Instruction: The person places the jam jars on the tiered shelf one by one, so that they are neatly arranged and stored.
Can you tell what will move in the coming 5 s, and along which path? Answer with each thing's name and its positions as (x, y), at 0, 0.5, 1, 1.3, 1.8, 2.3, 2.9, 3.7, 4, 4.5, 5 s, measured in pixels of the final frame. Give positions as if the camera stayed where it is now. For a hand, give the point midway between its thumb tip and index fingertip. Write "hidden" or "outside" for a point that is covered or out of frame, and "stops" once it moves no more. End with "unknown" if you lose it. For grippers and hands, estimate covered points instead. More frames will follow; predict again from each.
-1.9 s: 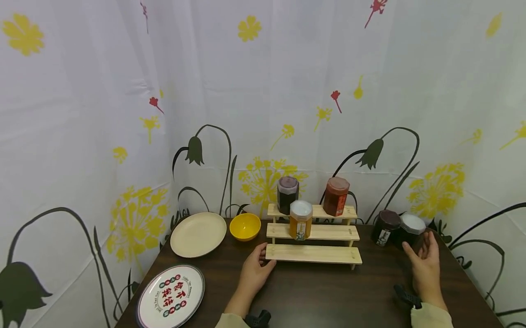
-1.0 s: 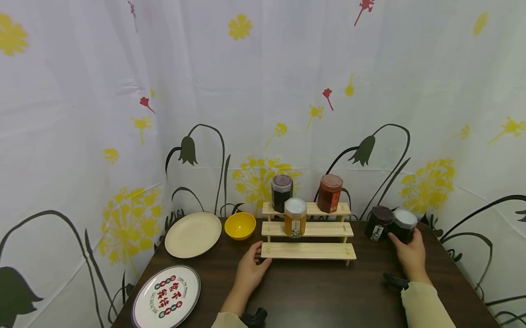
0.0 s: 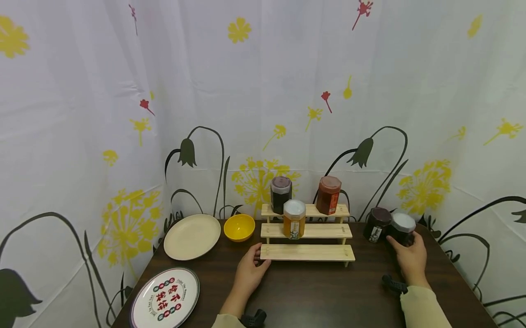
dark jam jar with white lid: (399, 228) (401, 228) (412, 232) (418, 235) (423, 232) (420, 222) (395, 213) (345, 223) (340, 223) (339, 222) (335, 221)
right hand: (386, 231) (387, 231) (395, 232) (398, 232) (405, 229) (401, 219) (375, 211) (331, 225) (328, 227) stops

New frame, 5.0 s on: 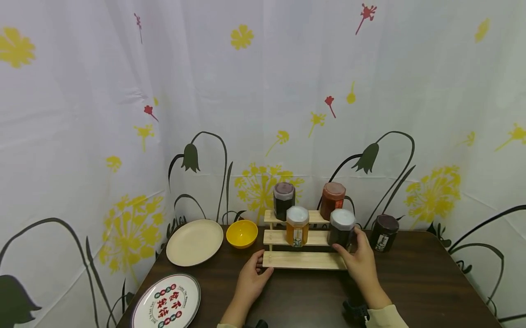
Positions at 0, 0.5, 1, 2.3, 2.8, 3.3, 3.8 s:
right hand: (331, 235) (328, 234) (328, 233) (333, 233) (375, 238) (389, 236) (375, 230)

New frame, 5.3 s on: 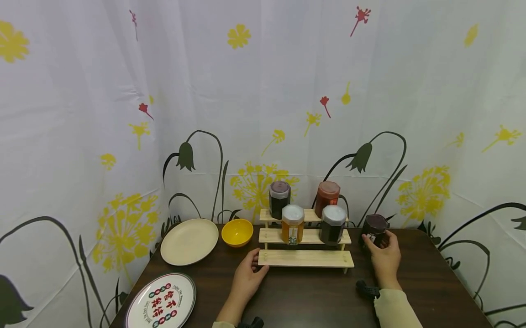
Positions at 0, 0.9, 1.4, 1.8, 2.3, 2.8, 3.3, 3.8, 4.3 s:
dark jam jar with purple lid: (374, 231) (391, 228) (392, 215) (363, 217) (328, 227) (317, 239) (313, 245) stops
right hand: (362, 230) (377, 227) (378, 216) (351, 216) (315, 226) (305, 236) (303, 244) stops

